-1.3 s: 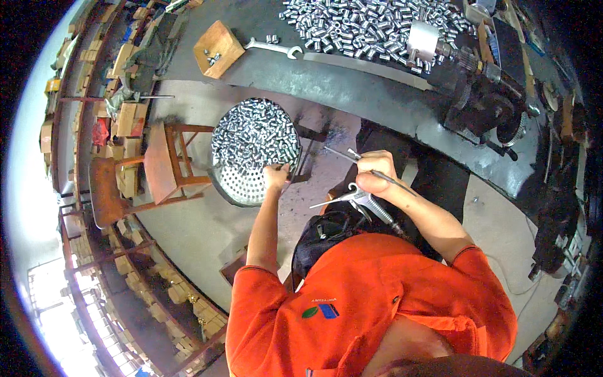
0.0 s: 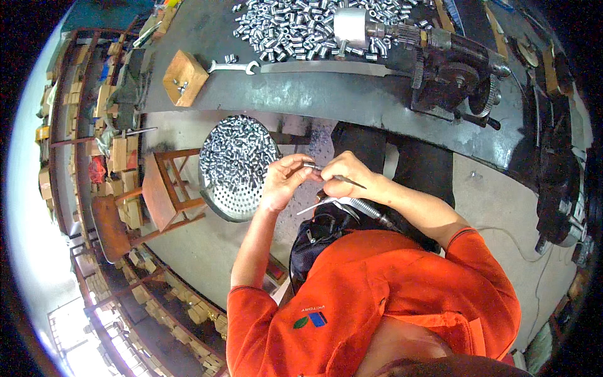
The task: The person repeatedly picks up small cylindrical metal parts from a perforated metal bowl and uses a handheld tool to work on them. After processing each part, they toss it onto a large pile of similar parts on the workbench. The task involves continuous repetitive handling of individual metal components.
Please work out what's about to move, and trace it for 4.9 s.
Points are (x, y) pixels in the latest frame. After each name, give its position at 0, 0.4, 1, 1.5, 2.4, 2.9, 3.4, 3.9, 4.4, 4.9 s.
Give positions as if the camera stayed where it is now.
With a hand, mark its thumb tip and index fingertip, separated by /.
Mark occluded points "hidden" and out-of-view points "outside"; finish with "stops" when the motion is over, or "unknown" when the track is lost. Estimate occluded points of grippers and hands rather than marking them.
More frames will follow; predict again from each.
thin metal hand tools: (337, 177) (345, 166) (344, 172) (351, 169) (343, 170) (335, 175) (335, 178) (348, 169) (344, 168) (348, 163)
small cylindrical metal part: (309, 165) (286, 158) (316, 159) hidden hidden hidden hidden hidden hidden hidden
small cylindrical metal part: hidden hidden hidden hidden hidden (296, 161) (308, 165) (282, 154) (292, 159) (276, 121)
left hand: (310, 169)/(313, 162) (293, 162)/(290, 155) (311, 165)/(311, 157) (245, 44)/(236, 31) (270, 178)/(270, 173) (286, 159)/(296, 159) (310, 168)/(309, 160) (289, 158)/(286, 151) (296, 161)/(294, 153) (282, 122)/(277, 115)
right hand: (329, 189)/(339, 182) (338, 183)/(353, 173) (333, 186)/(348, 175) (337, 181)/(354, 172) (335, 184)/(350, 174) (329, 187)/(342, 180) (329, 190)/(340, 182) (338, 183)/(355, 174) (335, 181)/(348, 174) (339, 182)/(359, 171)

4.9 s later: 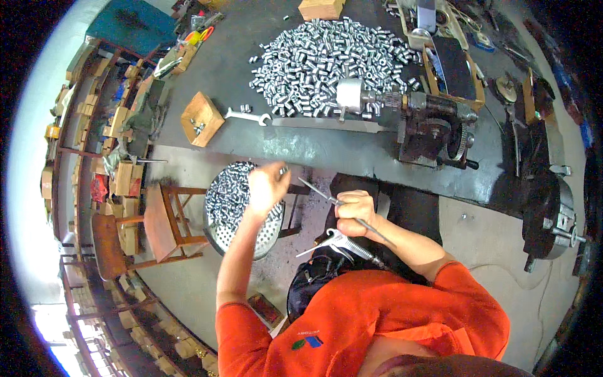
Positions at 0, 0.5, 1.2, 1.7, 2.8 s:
thin metal hand tools: (345, 209) (343, 217) (339, 219) (334, 225) (341, 219)
small cylindrical metal part: hidden hidden hidden (301, 212) (286, 206)
left hand: (288, 171)/(284, 165) (252, 178)/(247, 166) (277, 220)/(274, 217) (292, 204)/(302, 211) (288, 210)/(289, 203)
right hand: (337, 226)/(354, 216) (334, 228)/(349, 220) (329, 230)/(345, 221) (328, 237)/(338, 227) (334, 232)/(349, 223)

